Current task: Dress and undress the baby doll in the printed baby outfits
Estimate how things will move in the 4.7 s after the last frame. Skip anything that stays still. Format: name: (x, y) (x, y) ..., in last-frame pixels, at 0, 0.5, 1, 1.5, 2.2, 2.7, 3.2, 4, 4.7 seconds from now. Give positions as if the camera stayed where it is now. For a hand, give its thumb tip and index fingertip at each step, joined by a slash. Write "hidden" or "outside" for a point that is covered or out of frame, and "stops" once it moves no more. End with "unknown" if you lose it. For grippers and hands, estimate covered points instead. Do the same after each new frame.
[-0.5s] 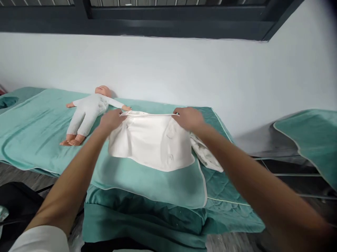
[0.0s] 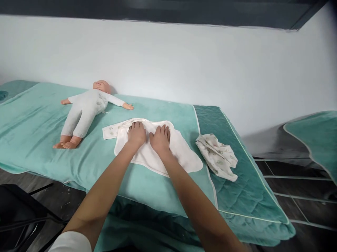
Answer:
white printed baby shirt: (153, 147) (153, 143) (154, 134) (153, 133) (153, 132) (153, 134) (158, 132) stops
left hand: (144, 130)/(143, 125) (146, 126)/(144, 116) (147, 119)/(143, 113) (145, 117)/(142, 112) (140, 144)/(141, 141) (115, 129)/(111, 124) (111, 113)/(111, 107) (133, 137)/(135, 133) (120, 135)/(122, 134)
right hand: (153, 133)/(159, 127) (159, 128)/(165, 118) (160, 122)/(165, 115) (159, 122)/(165, 115) (153, 144)/(155, 133) (142, 143)/(144, 133) (139, 114)/(140, 112) (144, 119)/(145, 114) (145, 113)/(144, 110)

